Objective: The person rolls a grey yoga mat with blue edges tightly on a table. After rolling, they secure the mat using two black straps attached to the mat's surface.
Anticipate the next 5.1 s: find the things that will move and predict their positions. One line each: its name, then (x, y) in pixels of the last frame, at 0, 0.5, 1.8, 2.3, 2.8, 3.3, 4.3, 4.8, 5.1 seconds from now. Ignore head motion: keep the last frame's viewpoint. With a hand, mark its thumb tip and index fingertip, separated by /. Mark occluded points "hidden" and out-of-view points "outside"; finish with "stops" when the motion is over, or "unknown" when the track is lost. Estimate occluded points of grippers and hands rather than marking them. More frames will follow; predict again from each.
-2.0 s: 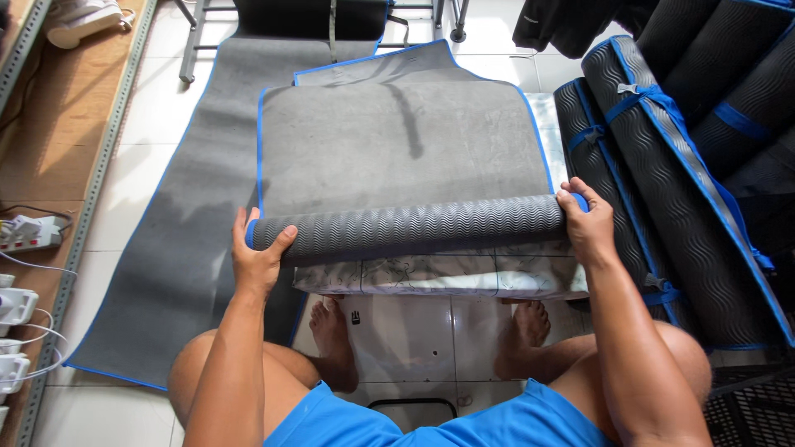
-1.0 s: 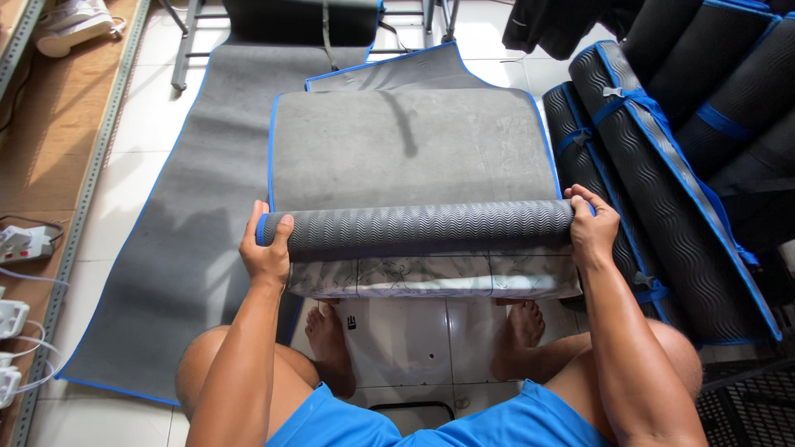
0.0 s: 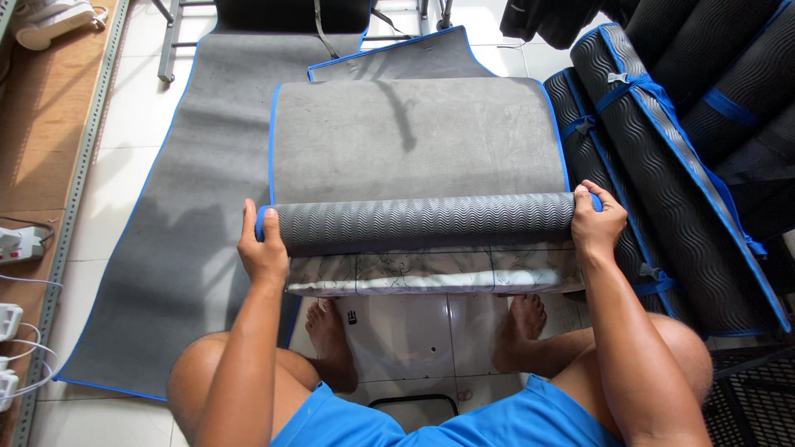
left hand: (270, 211)/(249, 201) (281, 213)/(248, 216) (273, 210)/(252, 205) (278, 213)/(259, 221) (277, 209)/(259, 224) (275, 215)/(254, 226) (285, 209)/(263, 208) stops
right hand: (582, 187)/(585, 181) (582, 190)/(598, 190) (579, 183)/(592, 185) (574, 188)/(601, 191) (575, 186)/(599, 190) (575, 186)/(595, 188) (561, 184)/(573, 190) stops

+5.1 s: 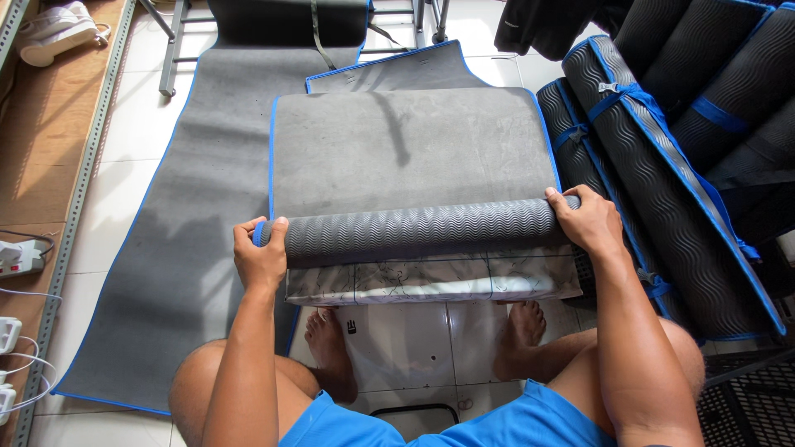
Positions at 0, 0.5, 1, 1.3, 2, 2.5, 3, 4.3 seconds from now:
left hand: (281, 219)/(262, 221) (285, 219)/(262, 219) (277, 215)/(249, 199) (383, 254)/(378, 204) (402, 266)/(401, 206) (399, 255)/(399, 207) (399, 253)/(397, 207) (402, 256)/(399, 215)
right hand: (550, 191)/(563, 198) (463, 259)/(469, 200) (448, 255)/(445, 201) (452, 251)/(444, 201) (467, 251)/(459, 203) (465, 251)/(459, 203) (458, 263)/(451, 199) (463, 269)/(454, 213)

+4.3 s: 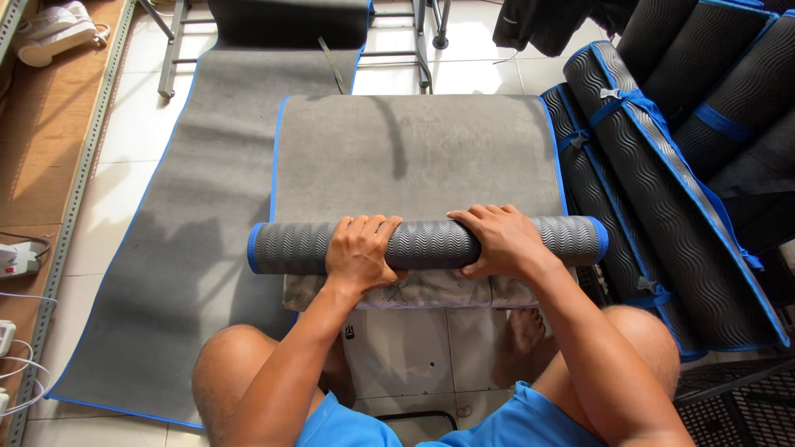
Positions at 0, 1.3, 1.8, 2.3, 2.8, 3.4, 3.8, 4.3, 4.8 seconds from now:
left hand: (400, 263)/(397, 222) (392, 256)/(404, 215) (401, 267)/(402, 211) (403, 270)/(401, 218) (404, 274)/(398, 222) (411, 279)/(408, 223) (404, 272)/(406, 213) (409, 272)/(401, 213) (390, 266)/(368, 214)
right hand: (462, 277)/(452, 220) (467, 269)/(464, 214) (476, 265)/(468, 211) (463, 270)/(456, 215) (462, 277)/(462, 212) (470, 282)/(464, 219) (467, 273)/(461, 217) (464, 271)/(464, 213) (487, 269)/(495, 205)

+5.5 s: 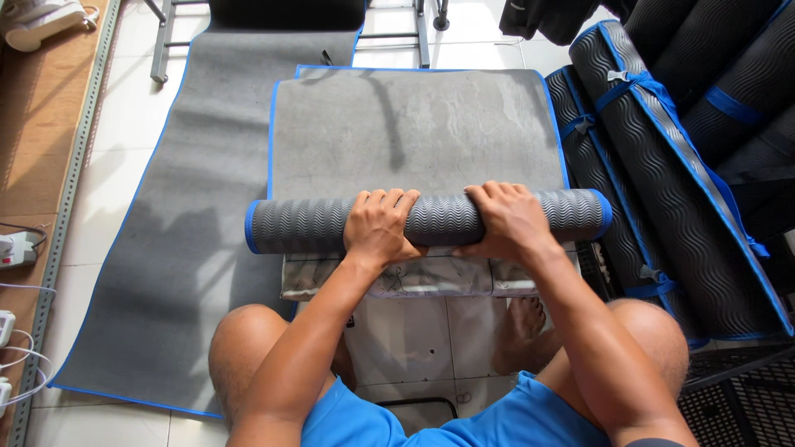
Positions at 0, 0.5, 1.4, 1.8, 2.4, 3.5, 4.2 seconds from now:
left hand: (415, 251)/(415, 196) (437, 237)/(420, 188) (348, 200)/(331, 202) (334, 207)/(330, 203) (280, 206)/(261, 189) (281, 211)/(247, 211) (278, 209)/(239, 207)
right hand: (462, 257)/(467, 193) (456, 253)/(458, 193) (542, 187)/(542, 194) (571, 182)/(574, 180) (569, 181)/(590, 182) (580, 181)/(592, 183) (585, 183)/(585, 185)

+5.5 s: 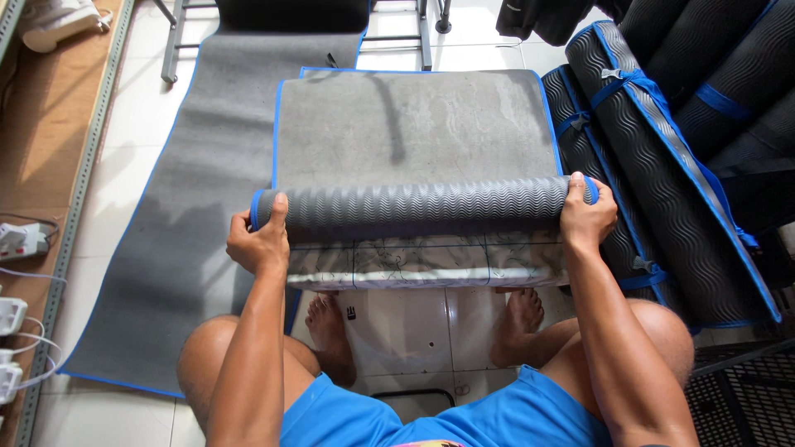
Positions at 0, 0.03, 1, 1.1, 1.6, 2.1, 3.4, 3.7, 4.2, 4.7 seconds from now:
left hand: (284, 199)/(259, 212) (284, 199)/(259, 213) (279, 198)/(262, 214) (279, 198)/(258, 210) (276, 192)/(260, 208) (286, 189)/(257, 192) (283, 190)/(261, 190) (283, 189)/(260, 188) (295, 190)/(270, 160) (373, 227)/(387, 182)
right hand: (580, 174)/(589, 181) (579, 174)/(589, 181) (583, 173)/(591, 176) (584, 173)/(594, 178) (571, 168)/(591, 175) (558, 173)/(580, 169) (545, 173)/(582, 162) (506, 187)/(493, 171) (453, 240)/(453, 181) (457, 245)/(450, 178)

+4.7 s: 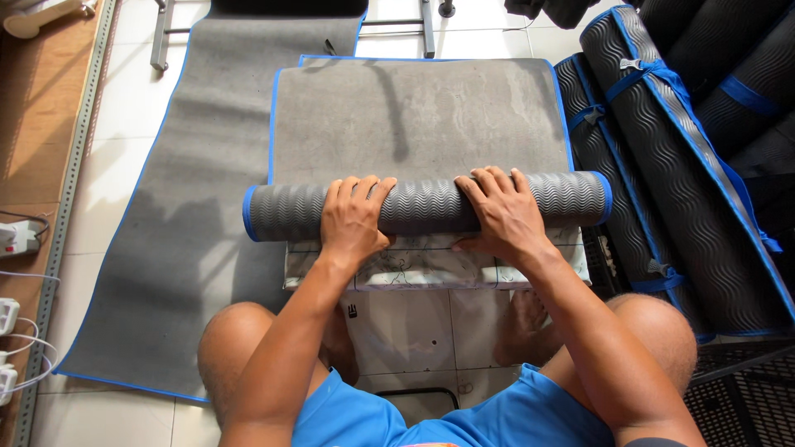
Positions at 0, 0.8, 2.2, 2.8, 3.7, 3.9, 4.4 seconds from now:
left hand: (375, 228)/(390, 182) (390, 250)/(396, 191) (404, 259)/(410, 190) (407, 252)/(418, 190) (412, 253)/(419, 191) (413, 256)/(419, 191) (410, 248)/(417, 187)
right hand: (464, 248)/(458, 179) (464, 249)/(459, 189) (463, 257)/(454, 196) (468, 253)/(458, 194) stops

